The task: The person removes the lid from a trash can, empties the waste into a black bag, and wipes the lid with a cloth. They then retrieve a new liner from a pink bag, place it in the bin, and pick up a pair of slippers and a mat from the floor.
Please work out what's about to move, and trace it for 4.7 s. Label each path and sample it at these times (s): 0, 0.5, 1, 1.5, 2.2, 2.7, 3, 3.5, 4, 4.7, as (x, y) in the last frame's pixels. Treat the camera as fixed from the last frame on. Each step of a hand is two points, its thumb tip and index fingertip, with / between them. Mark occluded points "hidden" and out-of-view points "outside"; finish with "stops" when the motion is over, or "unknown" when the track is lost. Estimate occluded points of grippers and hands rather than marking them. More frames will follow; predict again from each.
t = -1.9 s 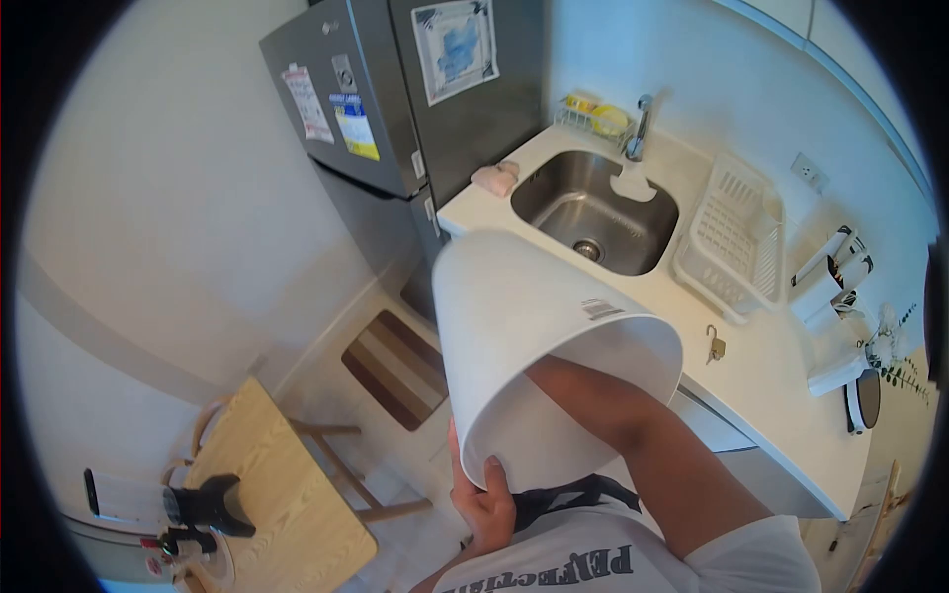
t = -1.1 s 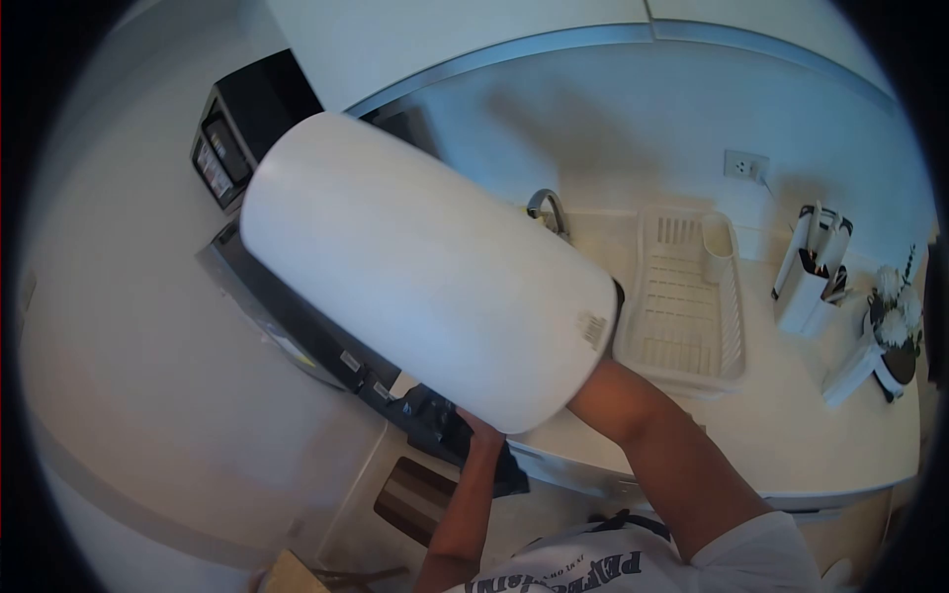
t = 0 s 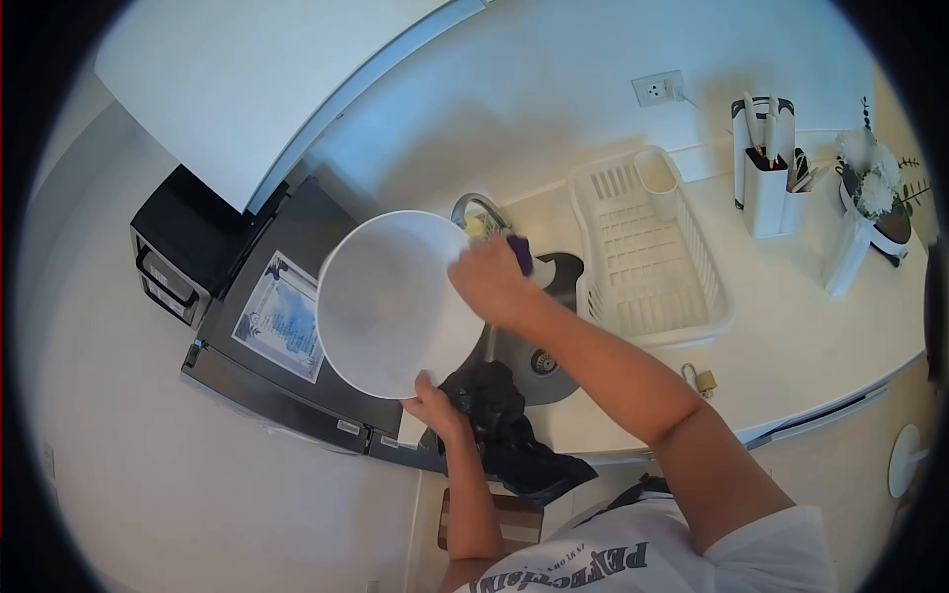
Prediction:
white plastic trash bin: (400, 304) (392, 333) (370, 323) (368, 312) (350, 362) (360, 442) (369, 482) (526, 582) hidden hidden
purple cleaning cloth: (519, 255) (467, 306) (414, 359) (394, 334) (336, 389) (472, 499) (527, 441) (691, 564) hidden hidden
empty black bin liner: (504, 430) (516, 444) (483, 444) (450, 448) (469, 483) (415, 550) (401, 576) outside hidden hidden
left hand: (422, 372)/(414, 366) (452, 416)/(447, 411) (416, 400)/(409, 395) (398, 399)/(387, 394) (371, 462)/(369, 454) (346, 517)/(337, 507) (336, 523)/(327, 510) outside unknown
right hand: (472, 291)/(466, 291) (368, 288)/(366, 286) (457, 351)/(449, 357) (421, 323)/(406, 320) (353, 392)/(330, 386) (532, 489)/(519, 491) (576, 448)/(556, 425) (702, 544)/(720, 477) unknown

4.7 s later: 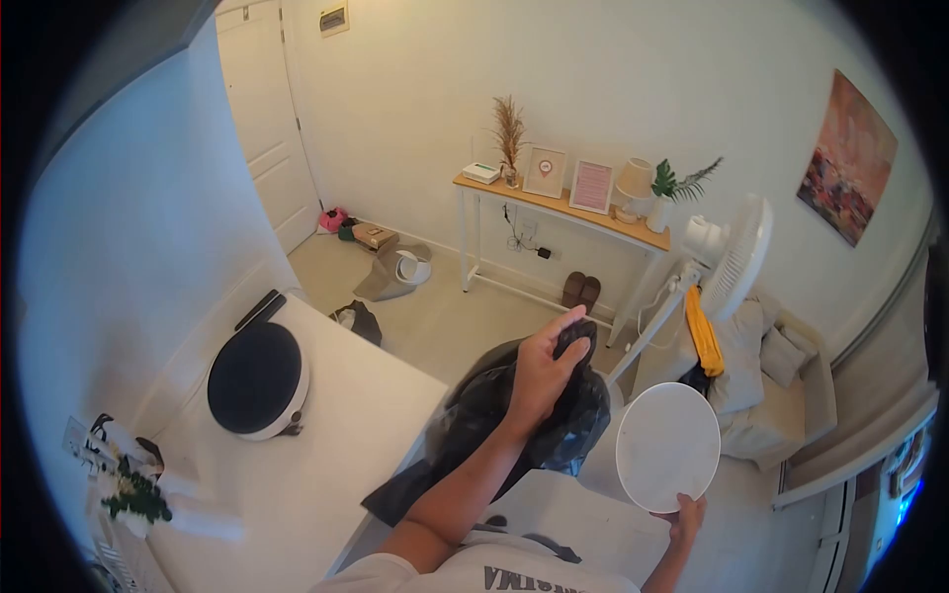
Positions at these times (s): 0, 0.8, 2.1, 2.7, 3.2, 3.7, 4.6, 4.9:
white plastic trash bin: (667, 446) (492, 232) (396, 211) (396, 211) (396, 211) (396, 211) (396, 211) hidden
empty black bin liner: (504, 423) (437, 241) (384, 228) (414, 209) (415, 253) (409, 241) (418, 289) (421, 279)
left hand: (588, 345)/(581, 312) (410, 235)/(402, 221) (398, 218)/(402, 211) (416, 194)/(419, 184) (395, 244)/(400, 238) (393, 251)/(397, 243) (384, 288)/(381, 288) (385, 278)/(387, 281)
right hand: (682, 494)/(689, 481) (521, 246)/(520, 244) (416, 234)/(414, 234) (412, 227)/(411, 231) (417, 267)/(419, 268) (432, 233)/(427, 230) (446, 294)/(445, 298) (450, 275)/(448, 277)

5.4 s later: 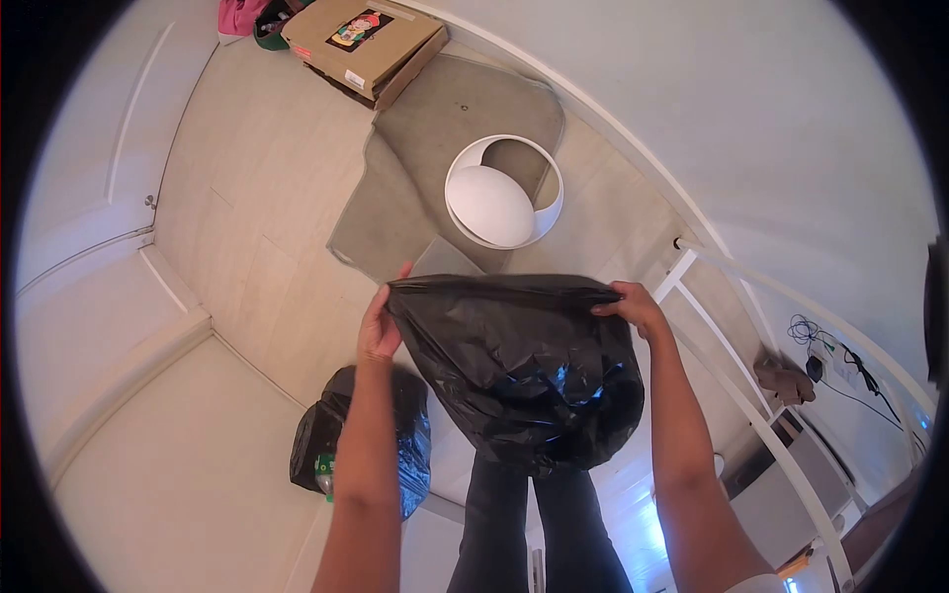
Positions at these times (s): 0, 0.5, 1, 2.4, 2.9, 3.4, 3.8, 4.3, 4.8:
empty black bin liner: (526, 368) (542, 373) (541, 382) (532, 389) (536, 394) (547, 397) (553, 394) (553, 386) (552, 397)
left hand: (404, 294)/(423, 282) (478, 287)/(474, 269) (522, 315)/(522, 282) (491, 303)/(496, 295) (506, 308)/(502, 300) (518, 310)/(514, 302) (512, 323)/(509, 319) (539, 415)/(544, 401) (563, 405)/(560, 392)
right hand: (594, 312)/(595, 299) (541, 290)/(538, 277) (526, 307)/(511, 295) (507, 310)/(495, 306) (512, 320)/(504, 296) (527, 309)/(534, 306) (549, 297)/(555, 306) (619, 403)/(609, 391) (550, 381)/(555, 362)

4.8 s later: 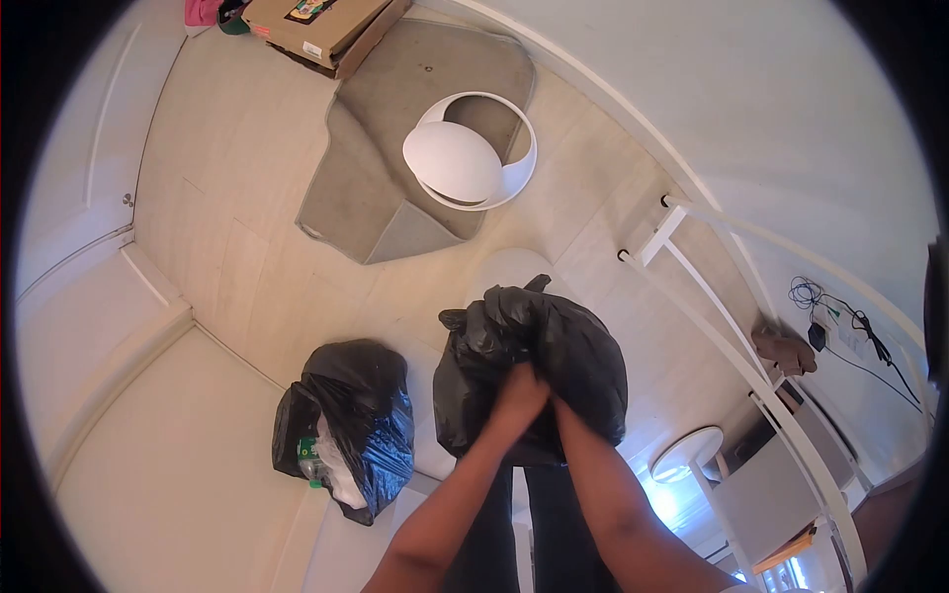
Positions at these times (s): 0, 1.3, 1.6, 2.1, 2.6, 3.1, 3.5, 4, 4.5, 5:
empty black bin liner: (531, 366) (526, 362) (527, 361) (662, 228) (671, 200) (671, 200) (671, 200) hidden hidden hidden
white domed swing lid: (472, 153) (472, 153) (469, 152) (400, 188) (386, 305) outside outside outside outside outside
left hand: (541, 375)/(538, 360) (442, 331)/(445, 322) (431, 169)/(426, 168) (334, 237)/(340, 219) (251, 522)/(269, 457) unknown
right hand: (530, 349)/(535, 329) (630, 339)/(611, 326) (574, 429)/(573, 410) (641, 325)/(637, 318) (704, 328)/(639, 326) unknown

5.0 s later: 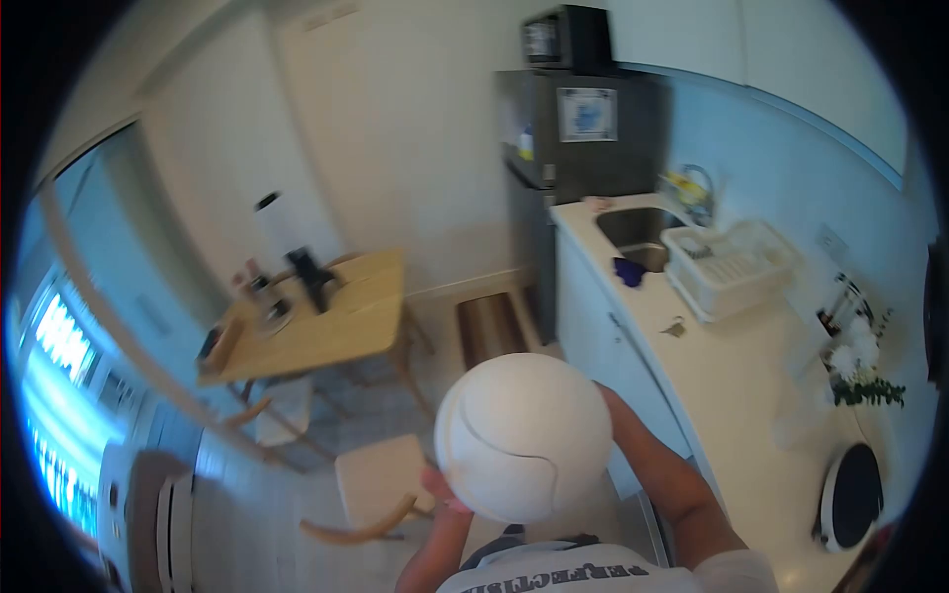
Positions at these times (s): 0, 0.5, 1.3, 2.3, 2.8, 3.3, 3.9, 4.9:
purple cleaning cloth: (629, 271) (621, 264) (598, 237) (546, 244) (568, 230) (583, 220) (582, 216) (618, 245)
white domed swing lid: (523, 436) (539, 305) (565, 250) (557, 221) (556, 221) (555, 230) (555, 237) (560, 226)
left hand: (443, 478)/(475, 433) (497, 316)/(513, 290) (543, 250)/(557, 229) (515, 198)/(536, 195) (512, 201)/(535, 196) (520, 208)/(545, 208) (511, 223)/(532, 208) (513, 227)/(530, 210)
right hand: (567, 387)/(553, 388) (622, 264)/(623, 250) (598, 206)/(588, 212) (542, 255)/(541, 241) (564, 227)/(569, 207) (579, 201)/(577, 188) (582, 176)/(575, 171) (628, 208)/(622, 210)

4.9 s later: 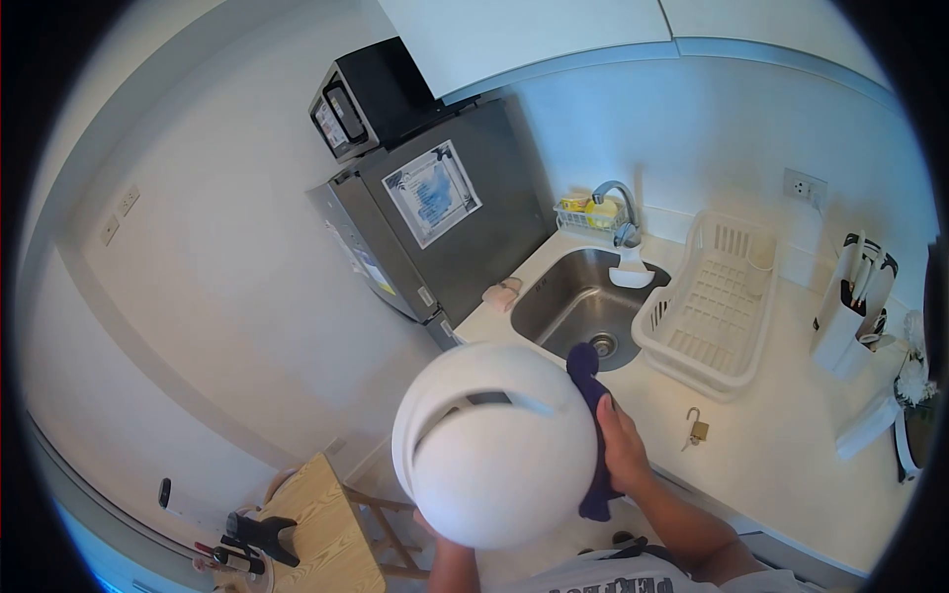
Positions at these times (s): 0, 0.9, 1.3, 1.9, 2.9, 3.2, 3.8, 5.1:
purple cleaning cloth: (593, 423) (525, 418) (519, 433) (581, 517) (575, 431) (594, 424) (610, 439) (511, 429)
white domed swing lid: (495, 445) (513, 468) (510, 467) (473, 420) (487, 387) (475, 403) (523, 418) (439, 411)
left hand: (436, 524)/(441, 477) (459, 464)/(488, 451) (463, 430)/(497, 428) (402, 404)/(429, 388) (413, 424)/(431, 400) (441, 455)/(435, 427) (412, 472)/(458, 422) (481, 434)/(484, 443)
right hand: (603, 400)/(583, 385) (537, 441)/(519, 424) (515, 471)/(501, 450) (576, 495)/(576, 495) (566, 441)/(583, 398) (580, 384)/(596, 345) (618, 366)/(608, 382) (499, 466)/(517, 451)

